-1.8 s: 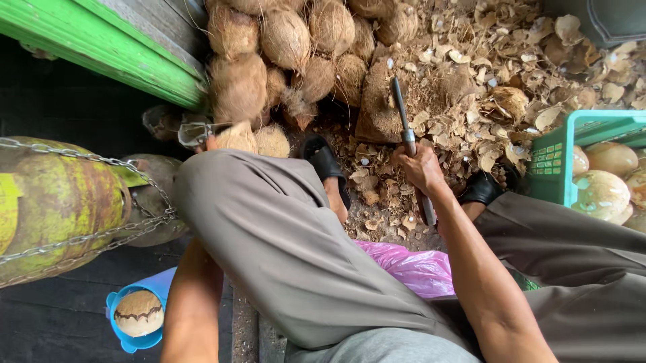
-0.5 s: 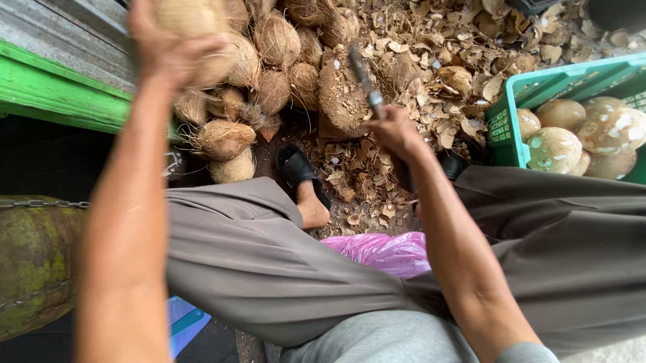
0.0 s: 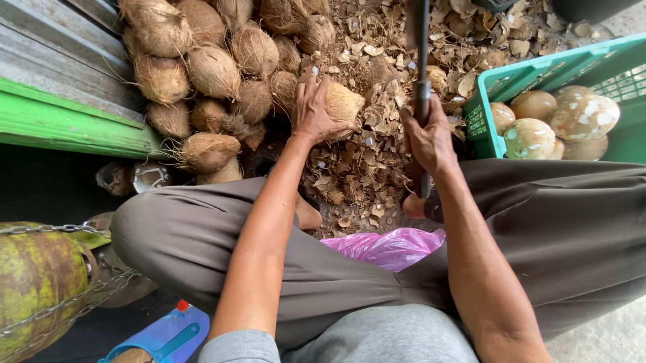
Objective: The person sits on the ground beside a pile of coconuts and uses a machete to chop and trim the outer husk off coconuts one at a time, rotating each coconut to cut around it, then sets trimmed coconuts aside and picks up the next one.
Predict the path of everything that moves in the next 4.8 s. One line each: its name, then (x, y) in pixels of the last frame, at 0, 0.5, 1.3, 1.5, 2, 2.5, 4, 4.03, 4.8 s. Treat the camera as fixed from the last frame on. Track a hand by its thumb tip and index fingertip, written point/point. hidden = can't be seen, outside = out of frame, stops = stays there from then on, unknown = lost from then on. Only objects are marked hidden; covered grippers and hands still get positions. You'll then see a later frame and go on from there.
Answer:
machete with wooden handle: (422, 86) (406, 104) (369, 147) (369, 147) (373, 144) (367, 146) (411, 104) (413, 106) (403, 114)
light brown coconut: (334, 107) (330, 115) (323, 119) (322, 110) (323, 116) (322, 120) (333, 118) (333, 117) (325, 124)
left hand: (348, 123)/(323, 73) (315, 93)/(305, 101) (327, 99)/(307, 100) (332, 94)/(310, 85) (318, 96)/(310, 98) (327, 103)/(297, 93) (330, 97)/(322, 94) (330, 97)/(322, 94) (318, 112)/(312, 99)
right hand: (403, 114)/(412, 113) (387, 131)/(395, 144) (363, 166)/(370, 173) (358, 164)/(366, 173) (355, 159)/(363, 163) (357, 166)/(360, 173) (385, 127)/(392, 147) (379, 132)/(387, 150) (393, 137)/(402, 136)

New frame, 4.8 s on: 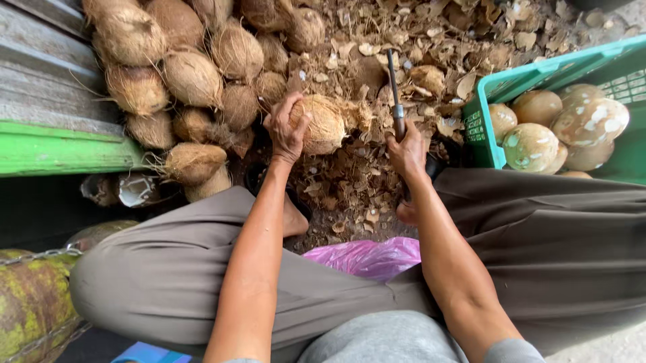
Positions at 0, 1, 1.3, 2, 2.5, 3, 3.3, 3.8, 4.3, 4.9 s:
machete with wooden handle: (399, 113) (391, 122) (391, 122) (391, 122) (390, 117) (407, 74) (427, 38) (377, 130) (393, 113) (405, 111)
light brown coconut: (316, 124) (312, 139) (318, 138) (319, 112) (322, 113) stops
tuft of coconut husk: (357, 116) (372, 116) (372, 115) hidden hidden hidden hidden hidden hidden hidden
left hand: (307, 112)/(301, 97) (336, 140)/(298, 101) (343, 150)/(315, 105) (341, 134)/(329, 80) (321, 99)/(306, 83) (311, 79)/(310, 94) (311, 78)/(312, 91) (312, 81)/(310, 94) (311, 83)/(310, 95) (313, 83)/(305, 89)
right hand: (388, 136)/(398, 134) (379, 123)/(382, 124) (395, 112)/(387, 104) unknown

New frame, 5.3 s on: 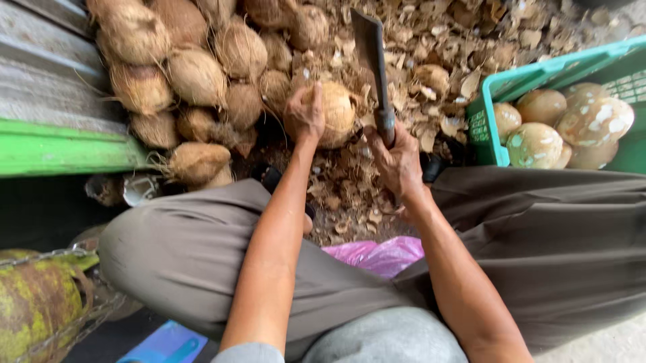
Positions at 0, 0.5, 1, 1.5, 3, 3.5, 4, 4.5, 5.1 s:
machete with wooden handle: (385, 116) (391, 114) (398, 114) (369, 140) (370, 135) (373, 141) (388, 118) (379, 123) (372, 140)
left hand: (315, 88)/(310, 100) (315, 87)/(315, 100) (314, 85)/(310, 95) (317, 83)/(314, 95) (319, 86)/(311, 92) (325, 87)/(316, 89) (323, 94)/(313, 94) (321, 94)/(309, 93) (329, 95)/(298, 89)
right hand: (371, 138)/(375, 144) (375, 133)/(382, 150) (374, 135)/(381, 151) (361, 148)/(365, 156) (357, 149)/(363, 161) (362, 153)/(367, 164) (365, 137)/(371, 154) (366, 145)/(375, 158) (360, 157)/(363, 162)

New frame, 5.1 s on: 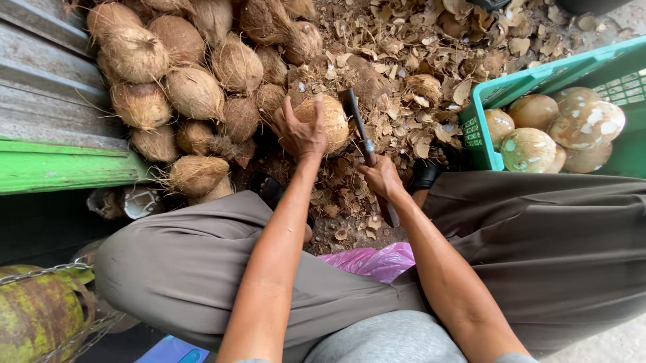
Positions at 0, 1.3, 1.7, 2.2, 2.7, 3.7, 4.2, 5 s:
machete with wooden handle: (367, 147) (357, 159) (392, 134) (371, 139) (367, 151) (369, 145) (379, 139) (387, 135)
left hand: (324, 104)/(294, 99) (306, 105)/(286, 101) (306, 110)/(284, 101) (321, 106)/(298, 96) (319, 105)/(300, 97) (328, 95)/(301, 96) (335, 102)/(312, 99) (316, 85)/(319, 103)
right hand: (357, 164)/(360, 169) (345, 176)/(350, 183) (388, 153)/(392, 157) (364, 152)/(371, 162) (359, 164)/(369, 176) (361, 161)/(370, 172) (367, 153)/(377, 163) (371, 147)/(371, 158)

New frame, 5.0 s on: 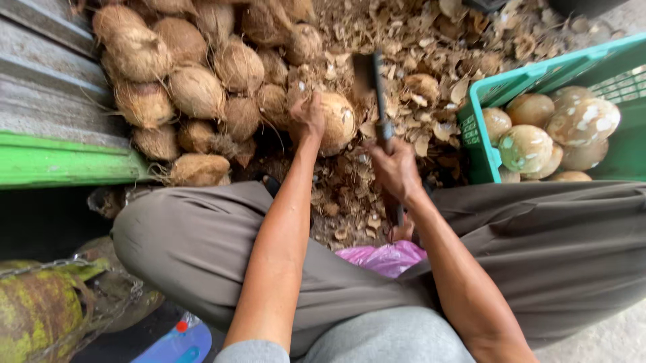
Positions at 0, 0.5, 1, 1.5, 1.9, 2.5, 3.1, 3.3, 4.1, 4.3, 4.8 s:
machete with wooden handle: (385, 131) (394, 115) (387, 123) (372, 140) (371, 144) (367, 137) (382, 124) (377, 133) (366, 144) (374, 141) (390, 116)
left hand: (314, 84)/(318, 101) (315, 90)/(315, 109) (316, 96)/(315, 112) (324, 93)/(319, 106) (323, 100)/(310, 91) (315, 90)/(313, 95) (312, 91)/(316, 104) (313, 90)/(314, 97) (308, 101)/(301, 96) (318, 98)/(309, 88) (305, 92)/(307, 103)
right hand: (369, 143)/(369, 154) (373, 135)/(377, 152) (367, 134)/(371, 151) (364, 155)/(363, 164) (357, 159)/(367, 168) (354, 142)/(360, 155) (364, 140)/(371, 156) (361, 137)/(372, 157) (353, 160)/(365, 168) (360, 157)/(369, 169) (370, 134)/(376, 150)

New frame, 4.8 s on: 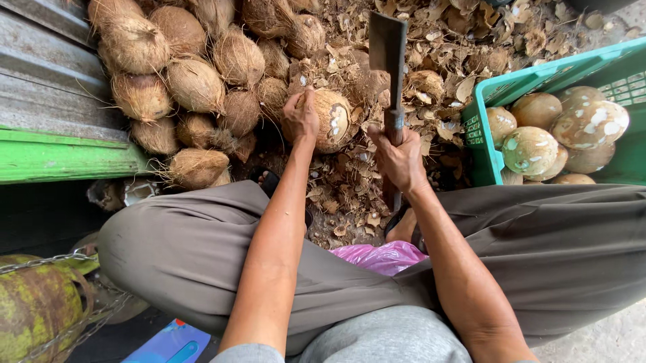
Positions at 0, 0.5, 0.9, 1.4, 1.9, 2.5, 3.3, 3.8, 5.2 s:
machete with wooden handle: (394, 117) (393, 122) (381, 128) (368, 141) (393, 121) (374, 133) (368, 130) (380, 127) (384, 122)
left hand: (307, 89)/(308, 100) (310, 88)/(313, 102) (311, 88)/(309, 102) (327, 92)/(303, 94) (317, 91)/(310, 98) (312, 90)/(309, 98) (315, 92)/(312, 105) (327, 93)/(315, 101) (323, 90)/(313, 97)
right hand: (372, 135)/(378, 151) (369, 132)/(376, 152) (363, 139)/(371, 156) (355, 155)/(367, 164) (376, 136)/(377, 142) (361, 138)/(362, 149) (359, 138)/(365, 156) (364, 138)/(372, 155) (369, 145)/(376, 154)

